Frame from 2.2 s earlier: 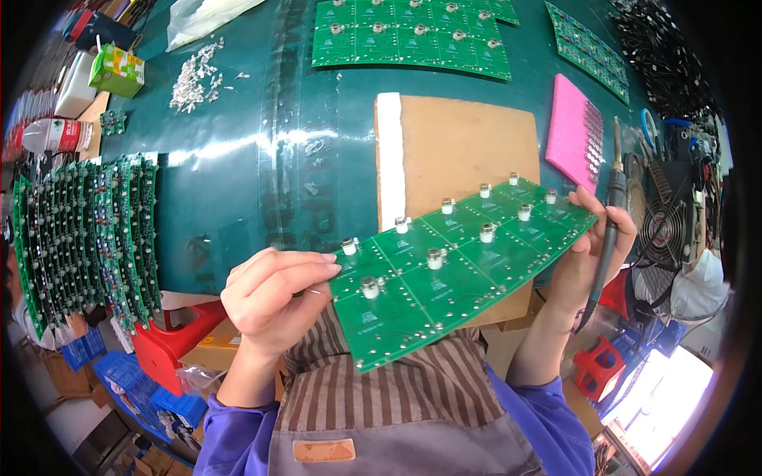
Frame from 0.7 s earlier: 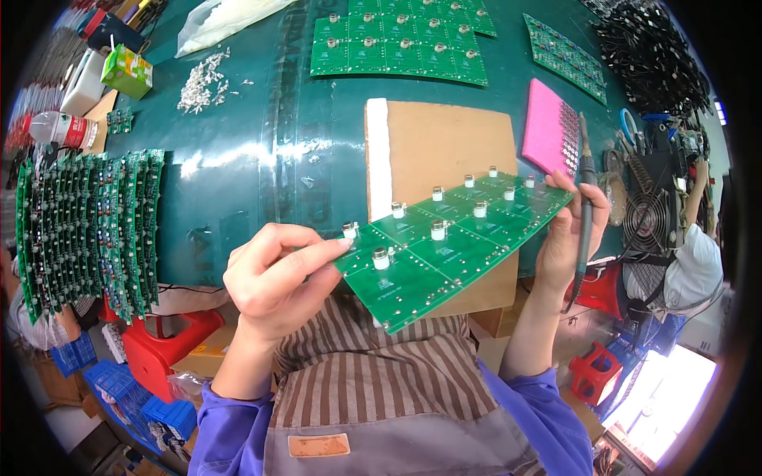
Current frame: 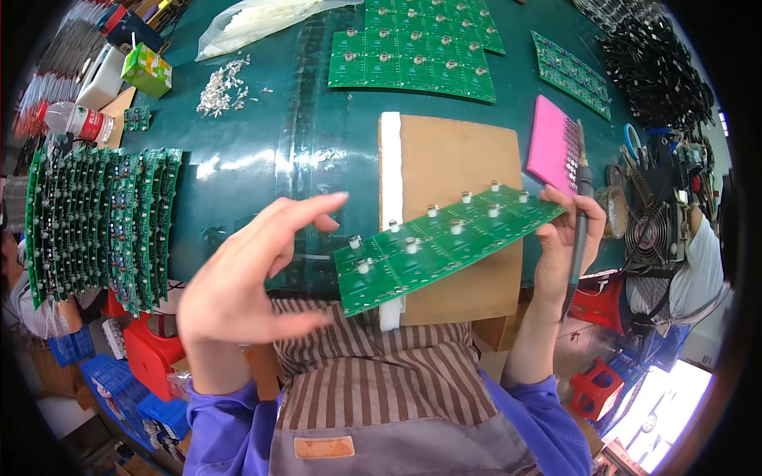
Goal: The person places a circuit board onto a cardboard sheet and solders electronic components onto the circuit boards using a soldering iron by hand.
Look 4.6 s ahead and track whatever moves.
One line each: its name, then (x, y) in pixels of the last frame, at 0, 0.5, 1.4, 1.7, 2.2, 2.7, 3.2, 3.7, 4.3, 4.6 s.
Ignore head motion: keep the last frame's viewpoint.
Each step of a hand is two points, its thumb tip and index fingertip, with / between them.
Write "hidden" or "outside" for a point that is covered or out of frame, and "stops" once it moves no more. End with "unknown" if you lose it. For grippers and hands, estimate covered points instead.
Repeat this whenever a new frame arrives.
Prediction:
green circuit board panel: (446, 244) (506, 214) (394, 266) (395, 267) (396, 266) (398, 267) (401, 269) (396, 269) (357, 261) (328, 221)
soldering iron: (581, 217) (579, 216) (461, 314) (458, 314) (451, 316) (456, 313) (456, 314) (568, 274) (472, 246) (475, 257)
left hand: (321, 308)/(345, 204) (467, 254)/(461, 205) (383, 245)/(397, 248) (385, 245)/(399, 251) (386, 244)/(400, 252) (387, 245)/(402, 252) (391, 249)/(404, 254) (379, 245)/(399, 244) (324, 241)/(345, 229) (277, 204)/(301, 187)
right hand: (533, 232)/(575, 195) (520, 228)/(572, 194) (471, 332)/(479, 309) (467, 330)/(476, 307) (456, 336)/(466, 315) (463, 333)/(470, 313) (463, 334)/(471, 315) (571, 325)/(547, 289) (416, 285)/(457, 258) (416, 292)/(453, 271)

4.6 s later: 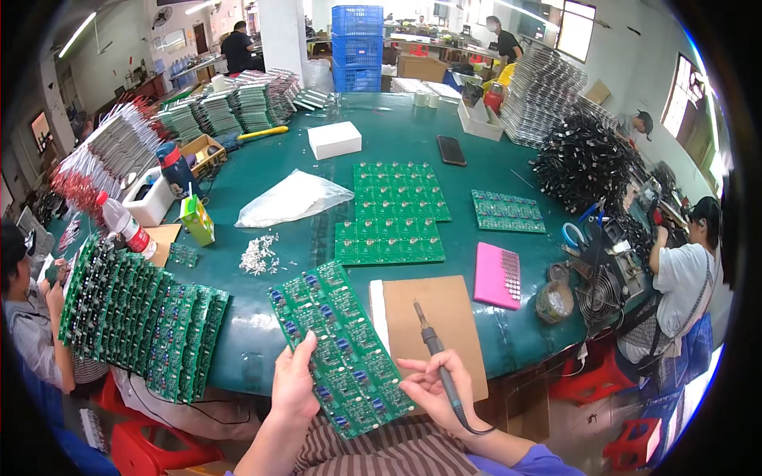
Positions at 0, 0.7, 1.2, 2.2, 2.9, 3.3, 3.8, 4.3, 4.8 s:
green circuit board panel: (339, 347) (353, 341) (359, 337) (390, 297) (154, 320) (163, 335) stops
soldering iron: (438, 357) (441, 352) (446, 350) (459, 330) (498, 325) (502, 336) (494, 349) (538, 349) (495, 236)
brown cardboard sheet with white edge: (429, 336) (429, 336) (429, 336) (429, 336) (429, 336) (429, 336) (418, 342) (432, 347) (386, 194)
left hand: (308, 333)/(322, 325) (325, 323)/(340, 318) (331, 318)/(346, 312) (394, 383)/(397, 366) (129, 350)/(134, 356) (143, 373)/(150, 379) (133, 378)/(124, 376) (422, 415)/(424, 383) (330, 196)/(330, 196)
right hand: (403, 386)/(425, 369) (411, 381)/(428, 366) (420, 381)/(440, 363) (435, 345)/(441, 306) (478, 328)/(489, 324) (495, 337)/(502, 332) (469, 403)/(488, 369) (494, 391)/(530, 364) (457, 231)/(476, 222)

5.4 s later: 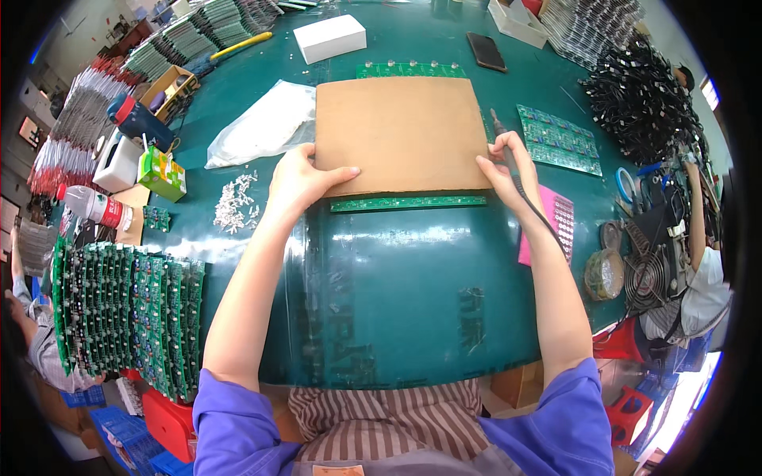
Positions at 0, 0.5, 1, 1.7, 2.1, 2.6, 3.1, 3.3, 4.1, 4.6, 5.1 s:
green circuit board panel: (407, 202) (409, 204) (405, 257) (366, 323) (362, 331) (407, 318) (419, 317) (429, 311) stops
soldering iron: (508, 155) (507, 160) (534, 198) (462, 295) (450, 327) (453, 256) (453, 251) (474, 246) (524, 303) (516, 297) (515, 303)
brown cardboard sheet with white edge: (401, 136) (402, 138) (404, 166) (377, 378) (377, 376) (457, 325) (467, 325) stops
thin solder wire: hidden hidden hidden hidden hidden hidden hidden hidden (457, 322) (464, 317) (459, 295)
left hand: (357, 173)/(328, 156) (349, 175)/(324, 155) (337, 224)/(327, 200) (281, 357)/(280, 352) (286, 375)/(294, 365) (413, 388)/(400, 391) (431, 402)/(427, 387) (440, 373)/(442, 350) (434, 313)/(456, 299) (444, 320)/(467, 297) (432, 261)/(436, 253)
right hand: (480, 157)/(497, 149) (478, 161)/(495, 154) (493, 215)/(521, 199) (456, 339)/(459, 328) (473, 356)/(455, 347) (468, 274)/(457, 266) (467, 277)/(443, 258) (472, 288)/(458, 262) (470, 333)/(509, 318) (465, 326)/(498, 320) (536, 347)/(519, 294)

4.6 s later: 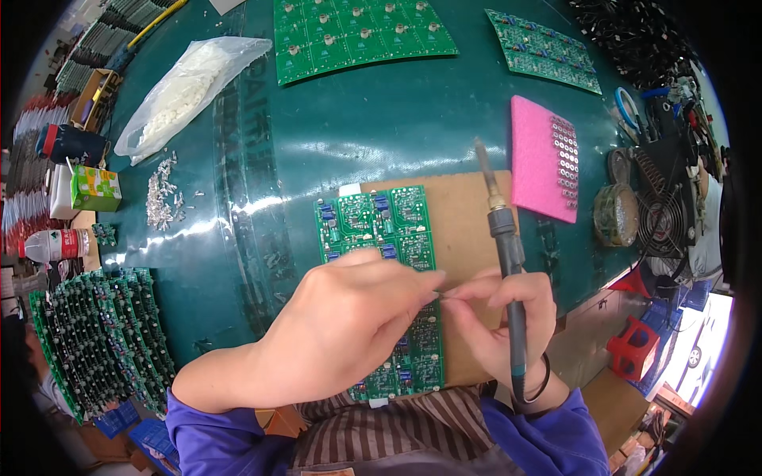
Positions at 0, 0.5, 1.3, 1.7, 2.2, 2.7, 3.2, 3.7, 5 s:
soldering iron: (511, 262) (510, 277) (499, 289) (496, 283) (501, 287) (504, 328) (489, 332) (488, 331) (490, 364)
thin solder wire: (441, 296) (432, 265) (420, 223) hidden hidden hidden hidden hidden hidden
left hand: (413, 304)/(441, 273) (391, 220)/(393, 209) (394, 223)/(401, 212) (396, 224)/(402, 213) (395, 226)/(401, 219) (404, 273)/(408, 264) (406, 272)/(413, 262) (405, 273)/(412, 263) (407, 304)/(408, 312)
right hand: (445, 304)/(488, 298) (540, 344)/(516, 260) (497, 293)/(505, 269) (493, 290)/(503, 265) (501, 295)/(508, 272) (504, 335)/(514, 314) (491, 344)/(502, 323) (491, 342)/(501, 319) (490, 371)/(501, 355)

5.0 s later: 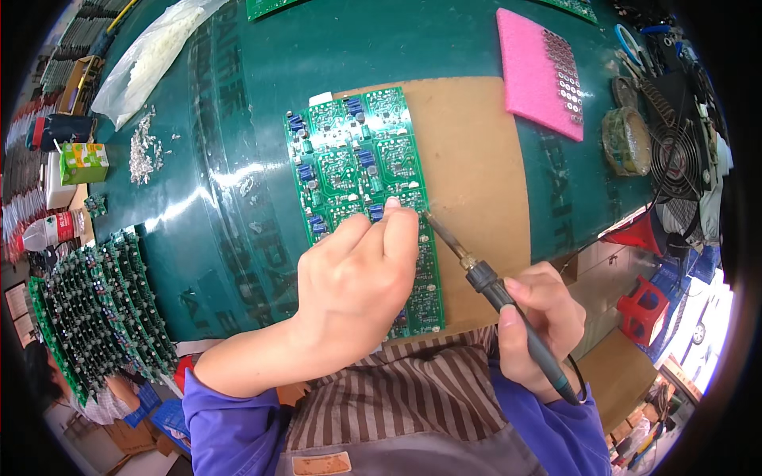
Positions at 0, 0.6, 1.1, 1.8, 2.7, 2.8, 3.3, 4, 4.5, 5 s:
soldering iron: (500, 300) (497, 304) (513, 325) (505, 300) (492, 346) (493, 348) (498, 349) (564, 317) (618, 262) (496, 374)
left hand: (397, 228)/(398, 236) (395, 237)/(404, 227) (402, 272)/(411, 257) (409, 279)/(416, 275) (410, 269)/(408, 293) (409, 267)/(409, 291) (406, 276)/(415, 269) (406, 280)/(413, 276) (407, 329)/(414, 313) (414, 318)/(418, 316)
right hand: (501, 310)/(512, 288) (498, 315)/(508, 291) (516, 336)/(527, 316) (501, 306)/(513, 284) (496, 356)/(506, 338) (493, 356)/(504, 341) (496, 356)/(506, 340) (569, 325)/(580, 303) (615, 272)/(628, 255) (496, 379)/(508, 366)

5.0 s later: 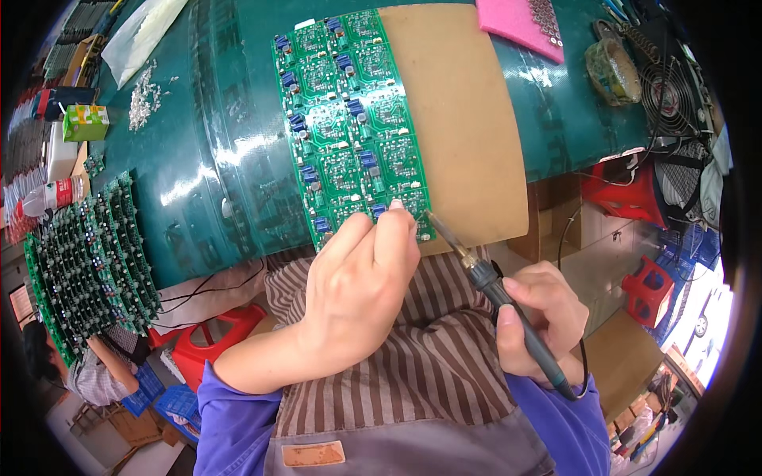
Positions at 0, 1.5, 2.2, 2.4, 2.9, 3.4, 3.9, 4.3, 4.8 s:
soldering iron: (500, 297) (639, 194) (444, 80) (424, 76) (409, 77) (406, 82) (404, 84) (431, 120) (426, 135)
thin solder wire: hidden hidden hidden hidden hidden hidden hidden (330, 74) (335, 89)
left hand: (401, 234)/(404, 225) (394, 241)/(403, 229) (295, 52)/(284, 44) (302, 59)/(293, 48) (312, 69)/(309, 53) (312, 72)/(311, 52) (309, 75)/(306, 63) (305, 97)/(300, 80) (319, 110)/(314, 92)
right hand: (500, 306)/(512, 284) (641, 190)/(648, 173) (444, 75)/(448, 54) (420, 79)/(423, 56) (414, 84)/(420, 61) (410, 91)/(415, 64) (408, 92)/(413, 64) (439, 134)/(441, 100) (429, 146)/(431, 115)

